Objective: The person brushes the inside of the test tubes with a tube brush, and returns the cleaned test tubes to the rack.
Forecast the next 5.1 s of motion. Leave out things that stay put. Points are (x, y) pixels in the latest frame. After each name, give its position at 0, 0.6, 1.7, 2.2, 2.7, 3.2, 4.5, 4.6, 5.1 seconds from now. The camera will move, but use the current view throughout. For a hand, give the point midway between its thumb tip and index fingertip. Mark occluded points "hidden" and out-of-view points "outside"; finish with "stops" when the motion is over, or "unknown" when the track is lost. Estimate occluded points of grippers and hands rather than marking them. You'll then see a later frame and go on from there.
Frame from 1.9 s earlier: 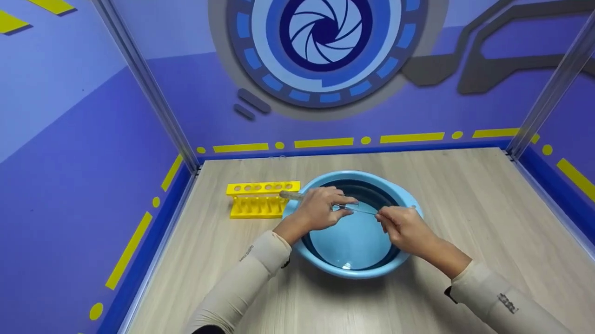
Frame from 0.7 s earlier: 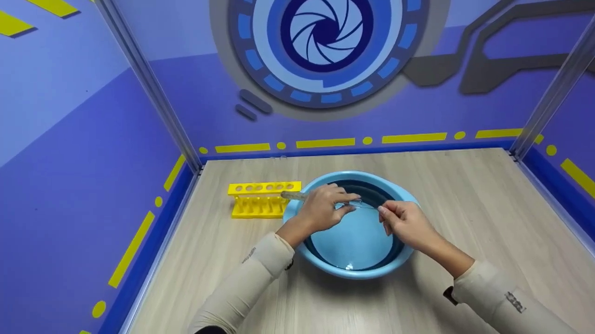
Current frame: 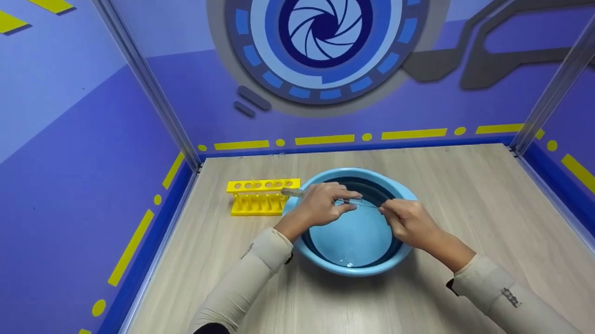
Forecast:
wire tube brush with tan bristles: (344, 202) (344, 204) (349, 210) (356, 210) (366, 212) (378, 210) (388, 213) stops
clear glass test tube: (317, 197) (317, 199) (317, 202) (309, 203) (302, 201) (299, 197) (295, 201) (296, 200) (298, 193)
left hand: (363, 205) (363, 209) (361, 217) (351, 213) (343, 208) (338, 205) (334, 211) (335, 209) (335, 202)
right hand: (383, 217) (382, 217) (389, 224) (406, 227) (420, 231) (431, 230) (444, 227) (445, 230) (447, 232)

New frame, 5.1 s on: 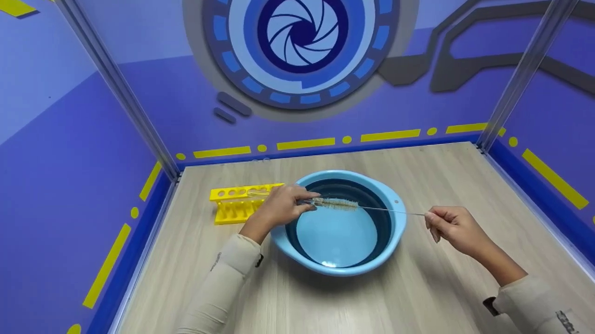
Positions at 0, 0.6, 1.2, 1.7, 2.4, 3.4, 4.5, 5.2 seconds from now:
wire tube brush with tan bristles: (374, 209) (366, 210) (352, 204) (339, 205) (330, 208) (329, 207) (330, 212) (340, 211)
clear glass test tube: (284, 198) (287, 198) (291, 197) (299, 200) (302, 202) (301, 202) (299, 206) (285, 206)
left hand: (322, 204) (327, 205) (332, 205) (343, 209) (345, 213) (344, 212) (343, 216) (327, 213)
right hand: (429, 226) (418, 226) (399, 221) (382, 223) (365, 221) (365, 221) (369, 227) (388, 226)

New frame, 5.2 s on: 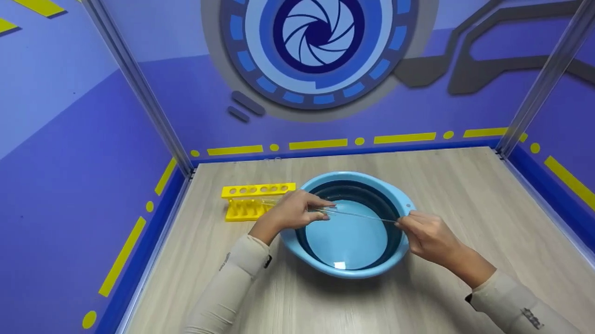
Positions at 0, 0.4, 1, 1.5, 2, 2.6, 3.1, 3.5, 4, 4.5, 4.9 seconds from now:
wire tube brush with tan bristles: (350, 213) (358, 218) (368, 214) (378, 216) (383, 216) (383, 216) (369, 214) (356, 210) (344, 209) (339, 213) (336, 214)
clear glass test tube: (295, 206) (293, 207) (290, 201) (291, 202) (289, 207) (290, 205) (295, 200) (297, 200) (309, 204) stops
left hand: (337, 215) (334, 216) (332, 208) (331, 209) (329, 214) (331, 211) (337, 208) (340, 209) (353, 213) (358, 217) (355, 219)
right hand: (398, 230) (407, 233) (420, 235) (432, 235) (439, 229) (439, 234) (420, 235) (405, 230) (388, 230) (378, 230) (376, 227)

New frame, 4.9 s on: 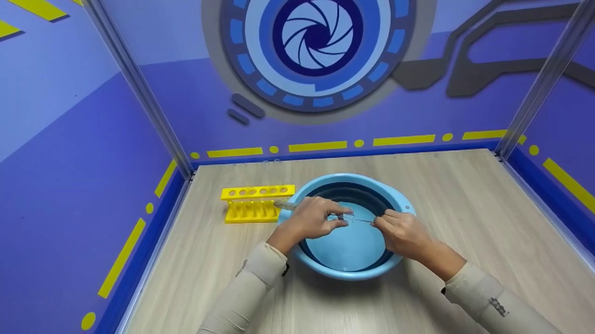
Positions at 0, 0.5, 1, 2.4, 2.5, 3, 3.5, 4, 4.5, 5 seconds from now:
wire tube brush with tan bristles: (335, 215) (334, 216) (335, 210) (338, 219) (339, 219) (345, 221) (352, 223) (359, 224) (360, 225) (379, 212)
clear glass test tube: (309, 210) (307, 212) (307, 201) (302, 211) (300, 211) (291, 210) (285, 211) (278, 211) (272, 211) (247, 206)
left hand: (354, 221) (352, 222) (353, 214) (347, 225) (345, 224) (337, 222) (328, 221) (318, 220) (311, 219) (288, 209)
right hand: (375, 228) (374, 225) (374, 229) (383, 233) (384, 233) (393, 236) (401, 237) (408, 237) (409, 239) (431, 235)

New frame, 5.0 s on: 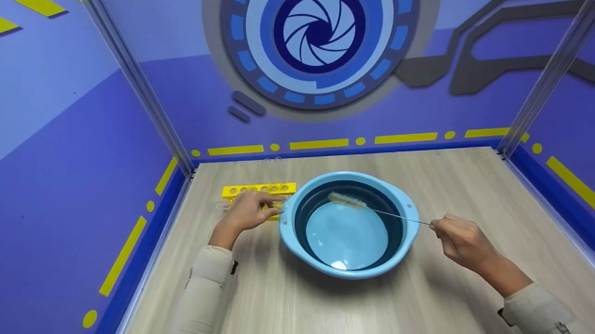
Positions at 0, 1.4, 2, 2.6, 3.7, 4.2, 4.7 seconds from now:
wire tube brush with tan bristles: (380, 211) (374, 217) stops
clear glass test tube: (248, 204) (250, 194) (245, 189) (247, 182) (247, 178) hidden hidden
left hand: (289, 207) (272, 190) (265, 182) (262, 175) (261, 162) (266, 165) (266, 165)
right hand: (433, 233) (412, 227) (413, 234) (414, 235) (412, 233) stops

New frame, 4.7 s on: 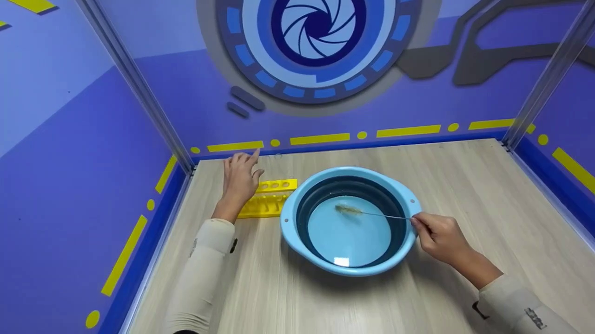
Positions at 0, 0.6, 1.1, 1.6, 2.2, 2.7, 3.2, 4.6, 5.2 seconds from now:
wire tube brush with tan bristles: (374, 214) (374, 214) (376, 215) (377, 216) (374, 220) (372, 215) (392, 182) (382, 181) (376, 189)
clear glass test tube: (273, 181) (273, 181) (273, 181) (272, 172) (272, 169) (271, 171) (276, 186) (286, 183) (290, 187)
left hand: (267, 162) (274, 162) (276, 163) (274, 153) (275, 151) (284, 156) (308, 178) (325, 182) (331, 190)
right hand: (414, 228) (414, 227) (416, 226) (420, 222) (419, 222) (416, 216) (445, 192) (440, 194) (429, 200)

